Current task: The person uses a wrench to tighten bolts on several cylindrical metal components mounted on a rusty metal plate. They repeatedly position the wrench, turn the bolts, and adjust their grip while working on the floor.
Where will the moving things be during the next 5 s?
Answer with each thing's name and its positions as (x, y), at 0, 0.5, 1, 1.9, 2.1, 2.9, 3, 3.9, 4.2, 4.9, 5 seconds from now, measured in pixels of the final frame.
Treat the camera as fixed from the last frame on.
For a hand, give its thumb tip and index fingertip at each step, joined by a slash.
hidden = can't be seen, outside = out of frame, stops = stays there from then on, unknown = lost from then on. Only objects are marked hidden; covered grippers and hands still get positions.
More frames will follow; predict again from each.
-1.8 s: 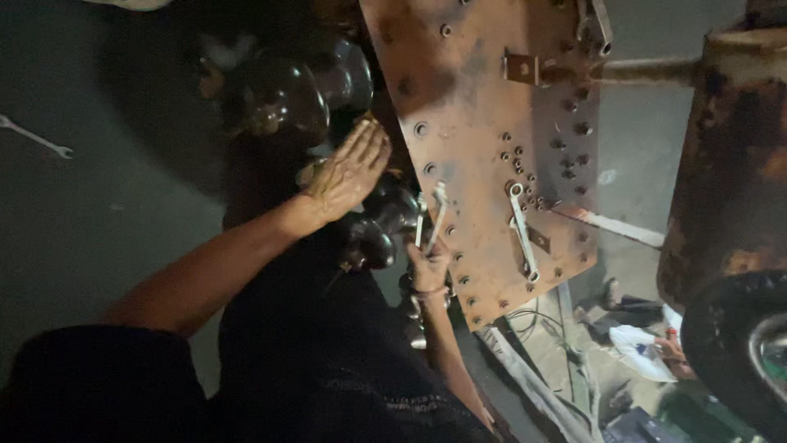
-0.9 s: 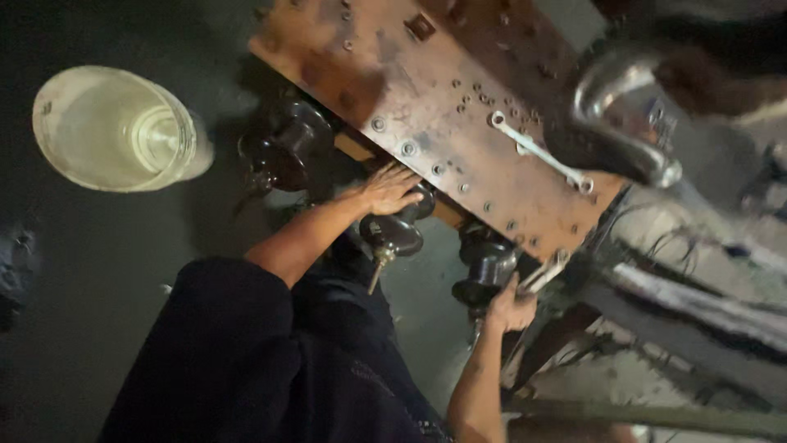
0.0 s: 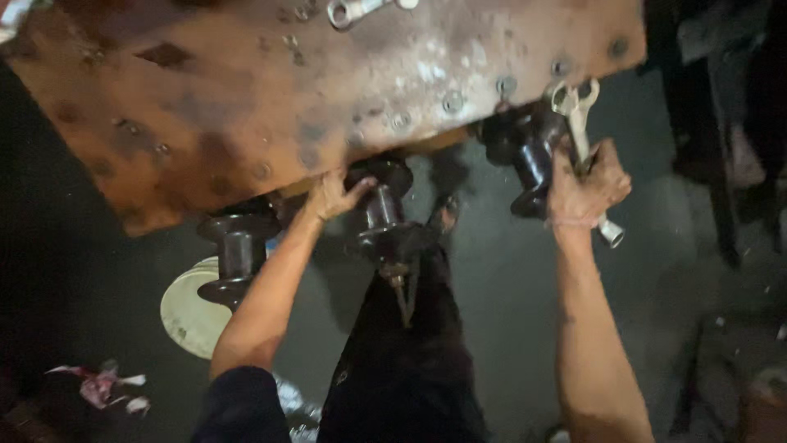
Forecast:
double-ended ring wrench: (585, 160) (589, 166) (574, 182) (581, 176) (584, 173) (602, 148) (600, 148) (601, 153) (591, 166) (582, 169) (583, 171)
open-ended wrench: (582, 138) (587, 153) (573, 166) (582, 157) (583, 151) (603, 134) (601, 131) (594, 144) (592, 148) (583, 146) (584, 149)
left hand: (372, 182)/(362, 161) (364, 191)/(352, 169) (353, 191)/(343, 169) (353, 194)/(343, 181) (354, 191)/(341, 176) (315, 110)/(275, 79) (288, 131)/(240, 110) (135, 73)/(66, 59) (163, 103)/(109, 84) (277, 109)/(229, 72) (291, 85)/(225, 40)
right hand: (567, 138)/(585, 169) (574, 158)/(585, 183) (560, 161)/(575, 192) (568, 160)/(577, 184) (566, 160)/(577, 184) (590, 150)/(592, 165) (585, 149)/(589, 163) (584, 154)/(590, 157) (578, 162)/(579, 179) (568, 162)/(572, 186) (566, 160)/(568, 183)

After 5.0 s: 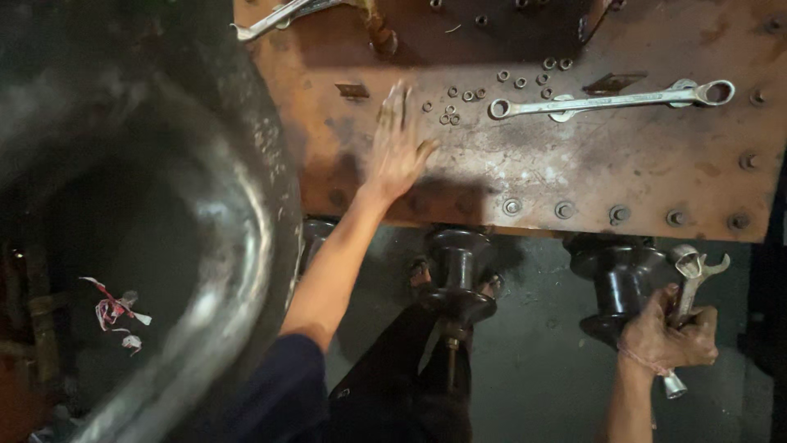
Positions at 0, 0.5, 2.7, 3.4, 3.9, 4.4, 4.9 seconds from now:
double-ended ring wrench: (682, 314) (675, 322) (669, 328) (676, 319) (683, 310) (684, 309) (689, 283)
open-ended wrench: (690, 293) (681, 301) (676, 308) (683, 296) (689, 286) (692, 284) (698, 256)
pile of small metal nuts: (496, 91) (496, 91) hidden (457, 87) (470, 85) (491, 71) (475, 78)
left hand: (438, 139)/(405, 88) (477, 51)/(462, 5) unknown
right hand: (666, 296)/(661, 319) (664, 293)/(663, 326) (663, 294)/(665, 331) (663, 290)/(671, 324) (670, 279)/(676, 315) (672, 278)/(676, 312) (675, 254)/(685, 281)

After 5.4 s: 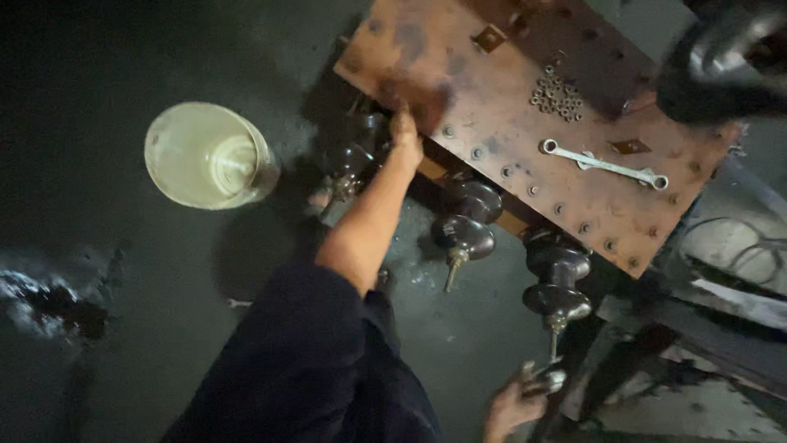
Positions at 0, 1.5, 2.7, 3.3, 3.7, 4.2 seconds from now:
double-ended ring wrench: (541, 384) (425, 330) (370, 224) (333, 252) (366, 226) (395, 206)
open-ended wrench: (531, 375) (414, 320) (345, 149) (355, 149) (365, 155) (377, 149)
left hand: (398, 90)/(409, 99) (366, 108)/(369, 105) (353, 147)/(358, 152) (382, 134)/(388, 128) (387, 141)/(399, 131) (388, 111)/(397, 130)
right hand: (523, 364)/(518, 376) (392, 330)/(400, 347) (352, 215)/(344, 229) (321, 240)/(307, 257) (362, 237)/(333, 250) (398, 196)/(394, 221)

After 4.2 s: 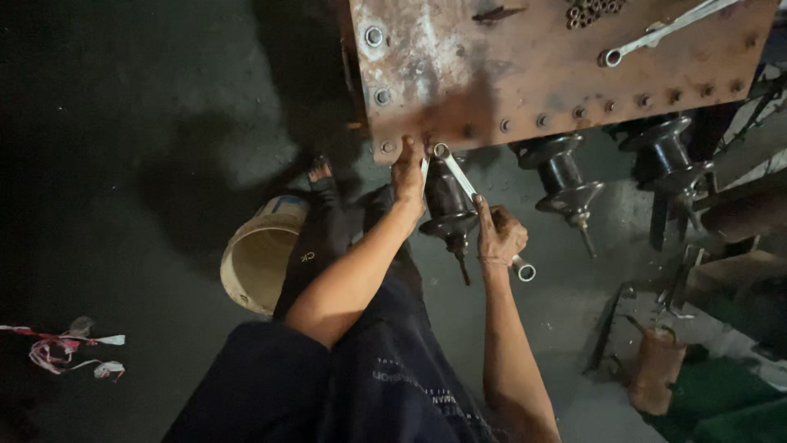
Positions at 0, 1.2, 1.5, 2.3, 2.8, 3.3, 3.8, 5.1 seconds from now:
double-ended ring wrench: (480, 207) (495, 148) (483, 180) (496, 136) (470, 157) (488, 153) (505, 128) (510, 140)
open-ended wrench: (424, 170) (417, 167) (418, 168) (417, 165) (413, 173) (410, 180) (406, 187) (435, 188)
left hand: (411, 134)/(422, 133) (422, 141)/(410, 137) (421, 141)/(411, 137) (420, 131)/(416, 130) (430, 124)/(421, 120) (430, 123)/(419, 116) (439, 143)/(423, 131) (442, 162)/(432, 150)
right hand: (479, 200)/(486, 217) (478, 148)/(494, 144) (471, 172)/(489, 170) (476, 133)/(493, 129) (471, 148)/(489, 157) (479, 134)/(495, 134) (507, 129)/(508, 154) (524, 139)/(524, 122)

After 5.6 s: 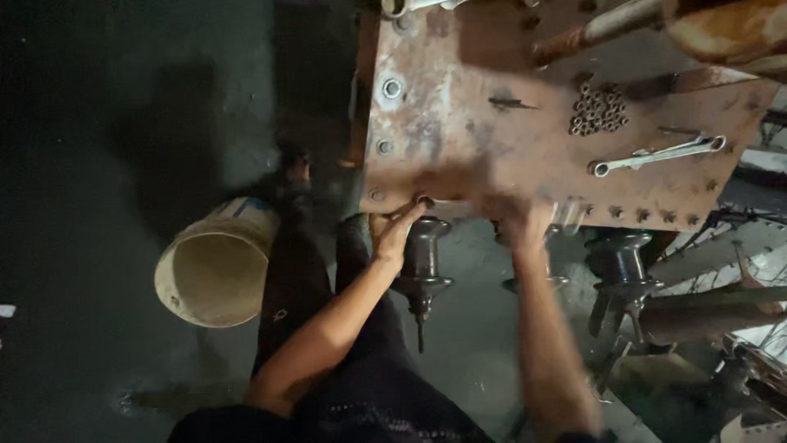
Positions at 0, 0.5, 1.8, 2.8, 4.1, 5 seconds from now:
double-ended ring wrench: (498, 209) (501, 230) (434, 261) (440, 261) (497, 225) (509, 216)
open-ended wrench: (405, 235) (405, 228) (490, 74) (401, 229) (377, 239) (386, 236)
single hex nut: hidden hidden (506, 65) (556, 122) stops
left hand: (421, 202)/(417, 188) (411, 235)/(391, 212) (488, 68)/(500, 59) (410, 232)/(408, 218) (399, 204)/(399, 209) (408, 187)/(419, 208)
right hand: (487, 195)/(488, 191) (502, 240)/(484, 257) (425, 249)/(428, 267) (436, 250)/(437, 264) (499, 221)/(513, 229) (498, 210)/(516, 223)

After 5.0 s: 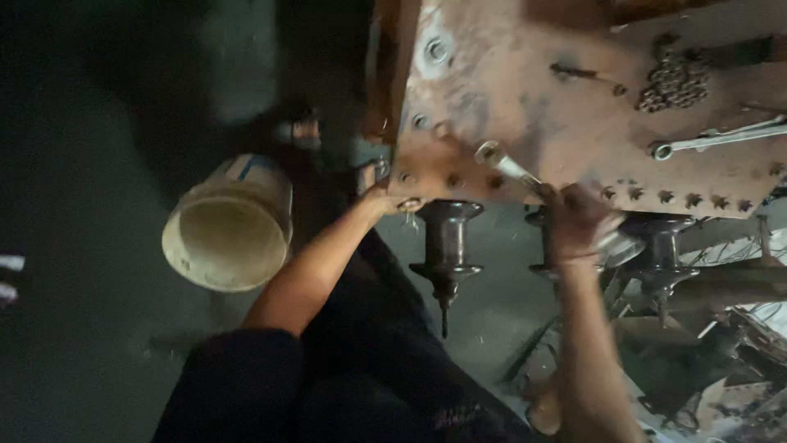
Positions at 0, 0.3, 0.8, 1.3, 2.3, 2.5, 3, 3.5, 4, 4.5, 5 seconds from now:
double-ended ring wrench: (547, 194) (456, 140) (446, 158) (451, 162) (453, 163) (452, 165) (457, 160) (470, 145) (481, 82) (491, 57) (488, 79)
open-ended wrench: (408, 209) (408, 216) (405, 234) (406, 234) (402, 237) (402, 236) (403, 233) (411, 212) (417, 177) stops
left hand: (435, 157)/(446, 179) (421, 178)/(423, 186) (427, 177)/(427, 185) (439, 191)/(438, 199) (438, 195)/(438, 202) (436, 194)/(436, 201) (447, 186)/(448, 193) (452, 167)/(453, 175) (438, 139)/(443, 144) (439, 135)/(445, 138) (443, 142)/(449, 144)
right hand: (535, 187)/(553, 202) (448, 135)/(470, 124) (428, 142)/(450, 155) (431, 145)/(453, 157) (433, 144)/(455, 164) (432, 143)/(454, 162) (434, 139)/(454, 160) (459, 136)/(467, 140) (476, 81)/(493, 96) (485, 60)/(501, 88) (469, 67)/(487, 90)

